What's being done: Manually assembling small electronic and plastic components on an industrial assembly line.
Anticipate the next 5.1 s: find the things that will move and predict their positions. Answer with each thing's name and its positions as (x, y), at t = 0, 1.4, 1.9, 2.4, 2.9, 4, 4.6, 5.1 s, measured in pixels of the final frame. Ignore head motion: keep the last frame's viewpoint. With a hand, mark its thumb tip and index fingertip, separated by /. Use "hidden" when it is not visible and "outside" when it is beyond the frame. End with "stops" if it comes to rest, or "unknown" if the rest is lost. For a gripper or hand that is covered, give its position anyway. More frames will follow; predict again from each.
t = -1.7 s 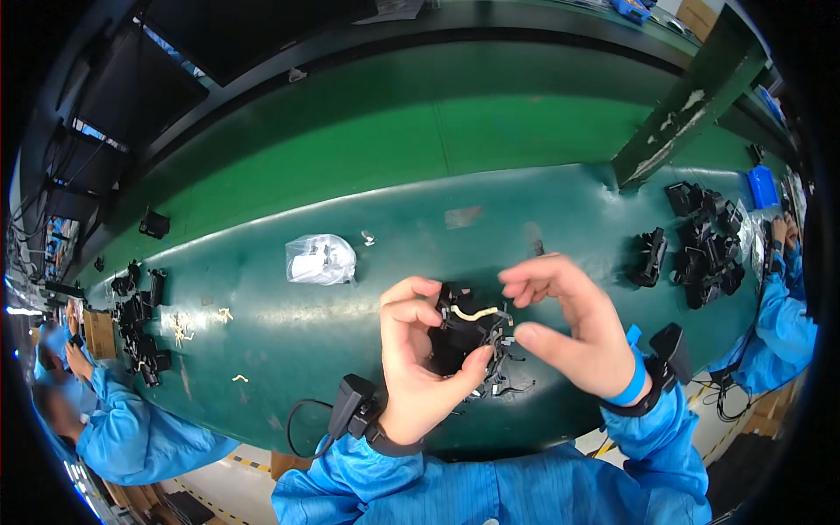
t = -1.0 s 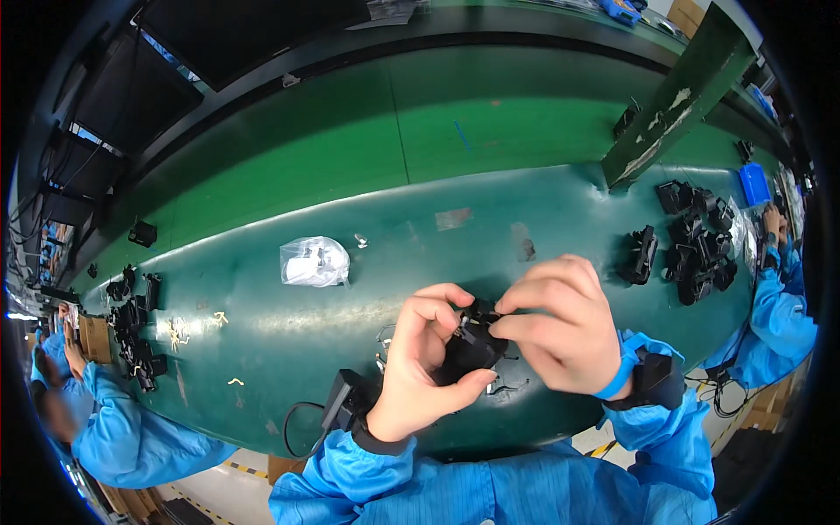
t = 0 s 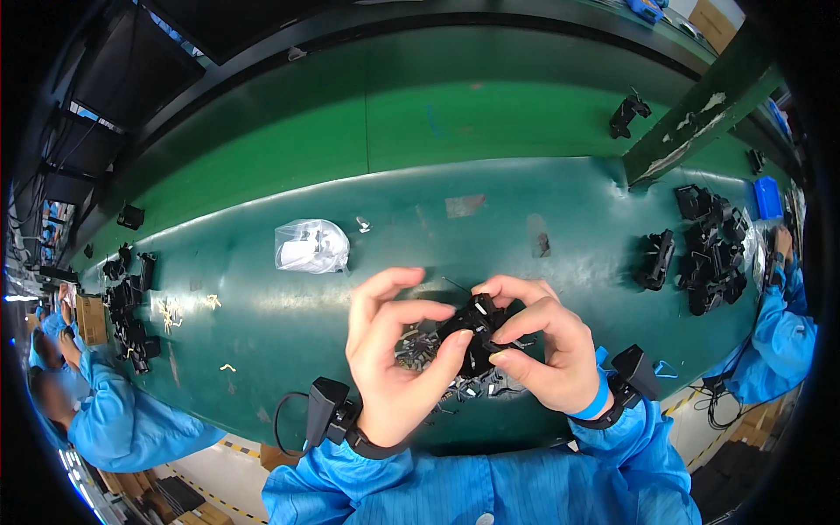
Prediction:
left hand: (458, 331)/(446, 310) (465, 341)/(462, 330) (457, 343)/(471, 336) (461, 338)/(462, 326) (463, 339)/(466, 330) (468, 338)/(463, 324) (466, 342)/(463, 331) (469, 346)/(465, 333)
right hand: (488, 362)/(498, 338) (486, 366)/(500, 338) (489, 355)/(503, 307) (488, 364)/(499, 322) (489, 362)/(498, 336) (488, 366)/(499, 341) stops

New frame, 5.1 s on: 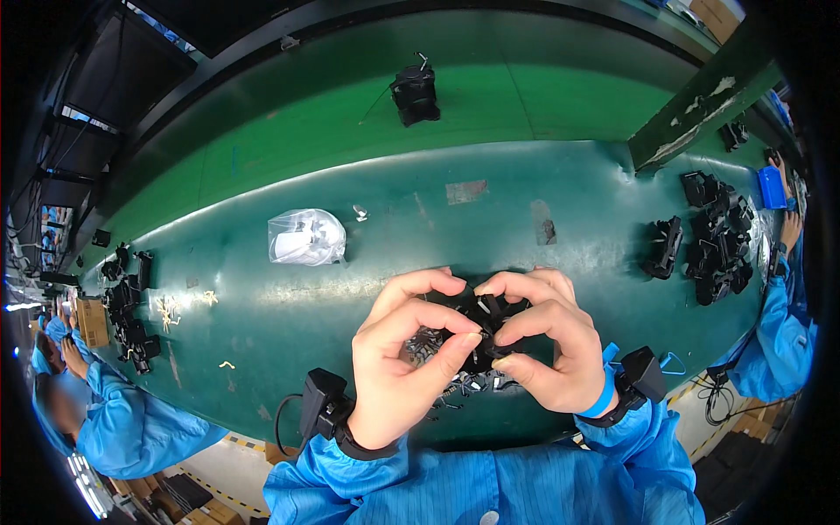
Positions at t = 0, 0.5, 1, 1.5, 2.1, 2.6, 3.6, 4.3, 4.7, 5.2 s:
black plastic housing: (488, 331) (497, 331) (503, 332) (497, 336) (490, 345) (519, 355) (523, 33) stops
left hand: (473, 339)/(469, 326) (472, 342)/(464, 331) (469, 342)/(463, 330) (465, 347)/(459, 335) (465, 355)/(460, 343) (470, 366)/(470, 355) (412, 303)/(414, 277) (403, 285)/(408, 275) (409, 289)/(417, 277) (421, 301)/(425, 286)
right hand: (493, 366)/(501, 339) (495, 367)/(502, 343) (494, 368)/(501, 346) (493, 369)/(498, 340) (491, 379)/(500, 335) (492, 384)/(511, 319) (468, 101)/(510, 24) (655, 115)/(659, 107) (667, 103)/(669, 105) (774, 173)/(769, 155)

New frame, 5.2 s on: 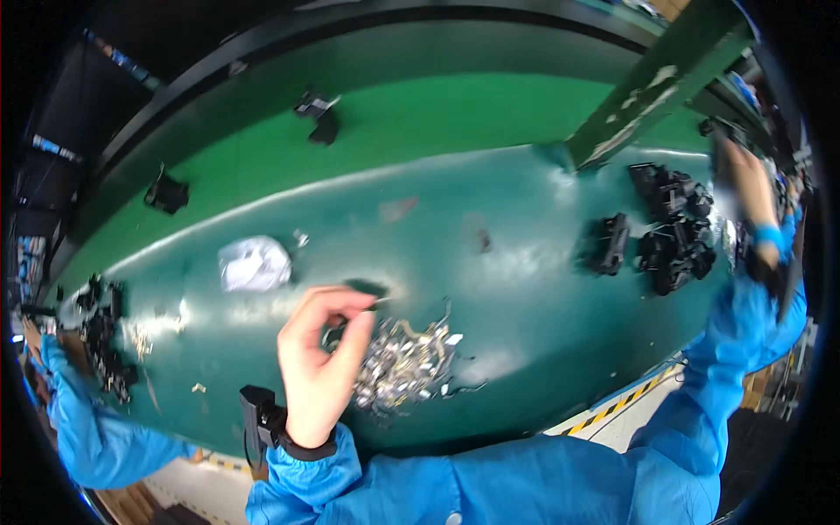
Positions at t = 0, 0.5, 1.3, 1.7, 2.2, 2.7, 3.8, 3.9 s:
black plastic housing: (723, 168) (489, 252) (496, 247) stops
black plastic housing: (719, 142) (477, 197) (489, 192) stops
thin flex cable: hidden hidden (447, 340) (442, 340) (405, 303) (435, 310) (460, 316) (461, 314)
left hand: (363, 319)/(365, 305) (419, 358)/(421, 340) (378, 309)/(370, 303) (401, 334)/(403, 314) (385, 322)/(385, 310) (403, 328)/(400, 312) (302, 306)/(292, 298) (271, 294)/(261, 286)
right hand: (731, 156)/(725, 140) (496, 248)/(491, 229) (467, 337)/(464, 328) (459, 344)/(464, 334) (419, 335)/(432, 290) (425, 338)/(433, 330) (441, 330)/(449, 328) (446, 328)/(454, 326)

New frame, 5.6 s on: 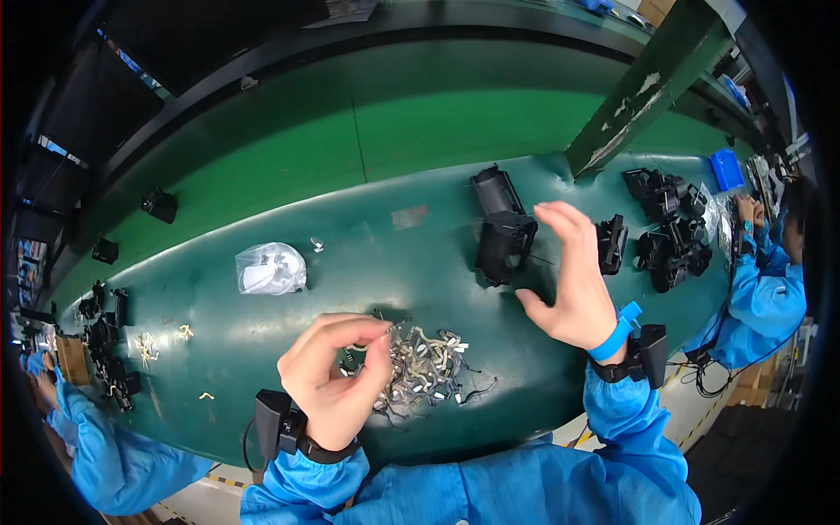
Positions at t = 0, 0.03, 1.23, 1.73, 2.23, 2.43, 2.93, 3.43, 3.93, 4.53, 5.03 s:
black plastic housing: (504, 247) (504, 247) (420, 377) (439, 297) (450, 298) (452, 297) (450, 297) (456, 278) (439, 295) (432, 307) (443, 294)
thin flex cable: (386, 327) (385, 325) hidden (421, 287) (429, 280) (435, 278) (440, 274) (445, 270) (428, 277) (428, 281) (453, 283)
left hand: (386, 341)/(383, 332) (381, 337)/(378, 329) (410, 353)/(363, 254) (330, 414)/(393, 310) (362, 390)/(422, 299) (360, 389)/(424, 303) unknown
right hand: (530, 287)/(541, 210) (526, 287)/(535, 210) (452, 377)/(375, 335) (436, 343)/(471, 258) (427, 348)/(481, 266) (426, 348)/(481, 266) (428, 345)/(487, 262) (442, 329)/(486, 248) (443, 340)/(457, 262) (436, 358)/(449, 270) (448, 333)/(428, 292)

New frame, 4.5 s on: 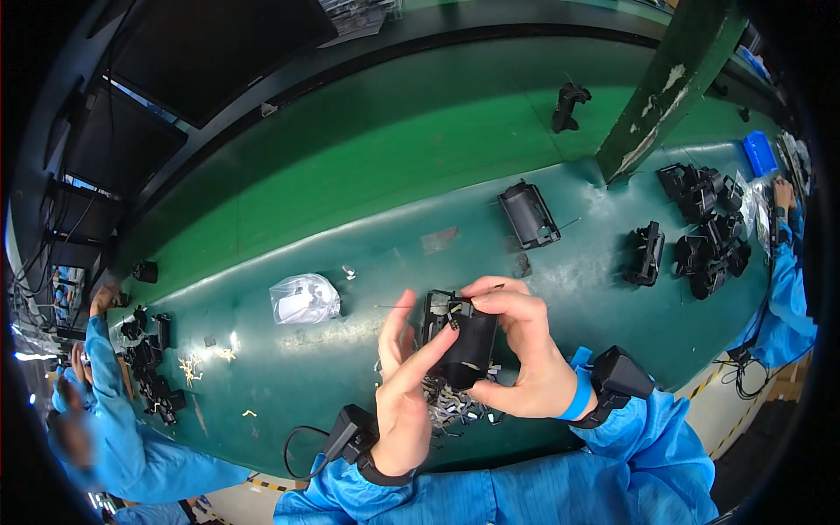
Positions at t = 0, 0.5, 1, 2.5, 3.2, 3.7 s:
black plastic housing: (459, 337) (471, 323) (444, 348) (456, 357) (453, 368) (457, 357)
thin flex cable: (455, 310) (481, 311) (460, 328) hidden hidden hidden
left hand: (402, 400)/(455, 329) (396, 425)/(460, 341) (475, 378)/(427, 339) (447, 370)/(441, 359) (436, 371)/(427, 366) (431, 378)/(420, 363)
right hand: (467, 381)/(475, 299) (481, 355)/(455, 322) (467, 387)/(443, 334) (474, 379)/(468, 344) (471, 383)/(465, 362) (475, 378)/(473, 365)

